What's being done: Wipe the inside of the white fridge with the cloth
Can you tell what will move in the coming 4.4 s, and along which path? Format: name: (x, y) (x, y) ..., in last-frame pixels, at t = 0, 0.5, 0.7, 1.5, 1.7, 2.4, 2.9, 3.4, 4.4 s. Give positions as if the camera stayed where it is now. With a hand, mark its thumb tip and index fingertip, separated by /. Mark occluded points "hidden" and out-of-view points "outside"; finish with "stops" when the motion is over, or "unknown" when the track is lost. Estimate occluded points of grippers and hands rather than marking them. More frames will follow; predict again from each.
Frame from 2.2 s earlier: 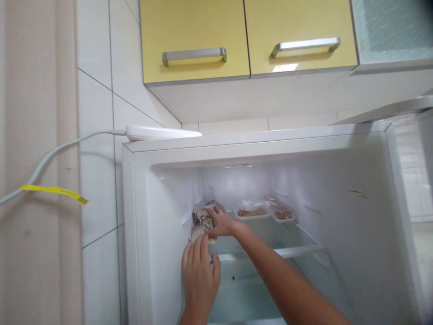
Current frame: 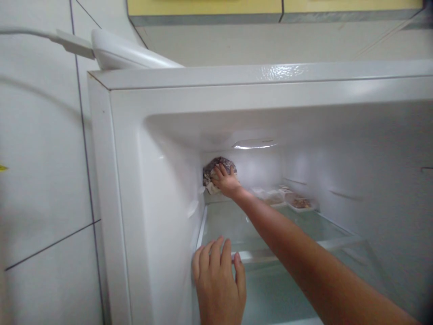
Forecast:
brown and cream patterned cloth: (219, 173) (227, 185) (242, 173) (288, 162) (305, 167) (382, 206) (307, 179) (290, 175) (349, 217)
right hand: (218, 185)/(212, 179) (222, 192)/(222, 195) (238, 180)/(237, 181) (286, 167)/(280, 165) (310, 167)/(303, 167) (402, 241)/(368, 213) (301, 183)/(291, 179) (280, 180)/(276, 181) (347, 234)/(336, 228)

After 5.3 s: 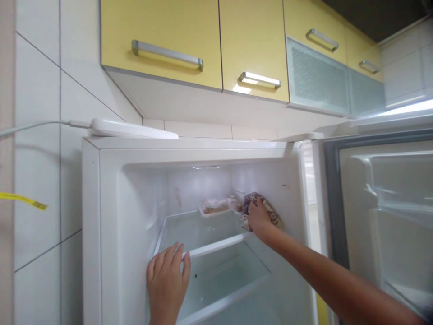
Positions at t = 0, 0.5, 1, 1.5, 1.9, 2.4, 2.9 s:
brown and cream patterned cloth: (265, 212) (266, 210) (253, 179) (264, 178) (260, 168) (264, 169) (267, 170)

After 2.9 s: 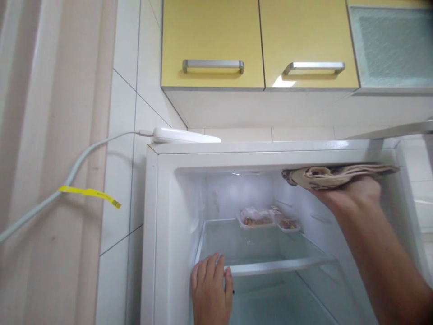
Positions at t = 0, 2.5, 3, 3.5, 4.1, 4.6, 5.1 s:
brown and cream patterned cloth: (335, 176) (214, 183) (218, 181) (217, 177) (218, 178) (211, 181) (282, 179)
left hand: (224, 270)/(225, 258) (212, 182)/(224, 179) (203, 172)/(209, 158) (203, 171)/(212, 160) (204, 168)/(215, 157) (191, 166)/(190, 149) (266, 165)/(275, 153)

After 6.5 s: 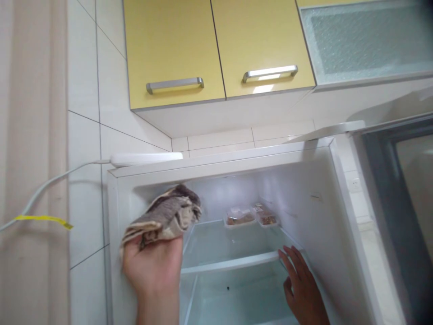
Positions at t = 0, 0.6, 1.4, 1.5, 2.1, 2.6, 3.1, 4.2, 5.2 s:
brown and cream patterned cloth: (164, 218) (193, 206) (203, 241) (202, 239) (197, 212) (194, 219) (195, 229) (223, 284) (223, 284)
glass fridge shelf with white rim: (231, 243) (231, 243) (231, 243) (231, 243) (231, 243) (231, 243) (231, 243) (236, 244) (238, 264)
left hand: (150, 221)/(146, 206) (184, 201)/(185, 195) (186, 238)/(196, 228) (189, 235)/(197, 226) (200, 223)/(192, 208) (207, 214)/(204, 216) (212, 222)/(207, 228) (223, 287)/(230, 299) (197, 287)/(194, 267)
right hand: (292, 278)/(280, 253) (292, 277)/(281, 253) (292, 277)/(281, 253) (292, 277)/(281, 253) (292, 278)/(280, 253) (292, 278)/(281, 253) (291, 277)/(281, 252) (277, 249)/(276, 249) (287, 262)/(285, 257)

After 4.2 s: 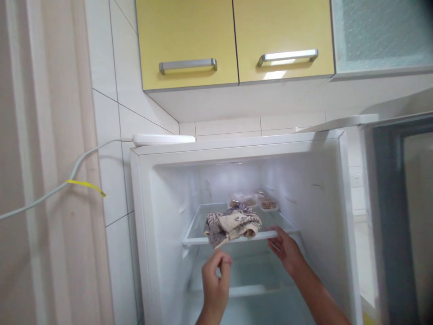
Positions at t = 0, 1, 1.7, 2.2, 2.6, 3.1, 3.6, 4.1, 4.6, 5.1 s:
brown and cream patterned cloth: (232, 226) (232, 226) (232, 226) (232, 226) (232, 226) (232, 226) (232, 226) (229, 225) (212, 222) (246, 224)
glass fridge shelf with white rim: (238, 221) (240, 235) (243, 243) (241, 233) (239, 223) (238, 223) stops
left hand: (226, 252)/(231, 262) (204, 252)/(201, 237) (201, 261)/(198, 245) (204, 244)/(203, 232) (207, 233)/(207, 228) (208, 232)/(208, 231) (208, 233)/(208, 232) (203, 233)/(210, 239) (201, 234)/(204, 241) (204, 236)/(206, 241)
right hand: (274, 228)/(272, 229) (282, 239)/(281, 235) (290, 247)/(287, 243) (280, 234)/(280, 232) (274, 227)/(272, 227) (272, 227)/(269, 228) (274, 226)/(272, 237) (242, 233)/(239, 234) (198, 239)/(200, 227) (252, 235)/(251, 226)

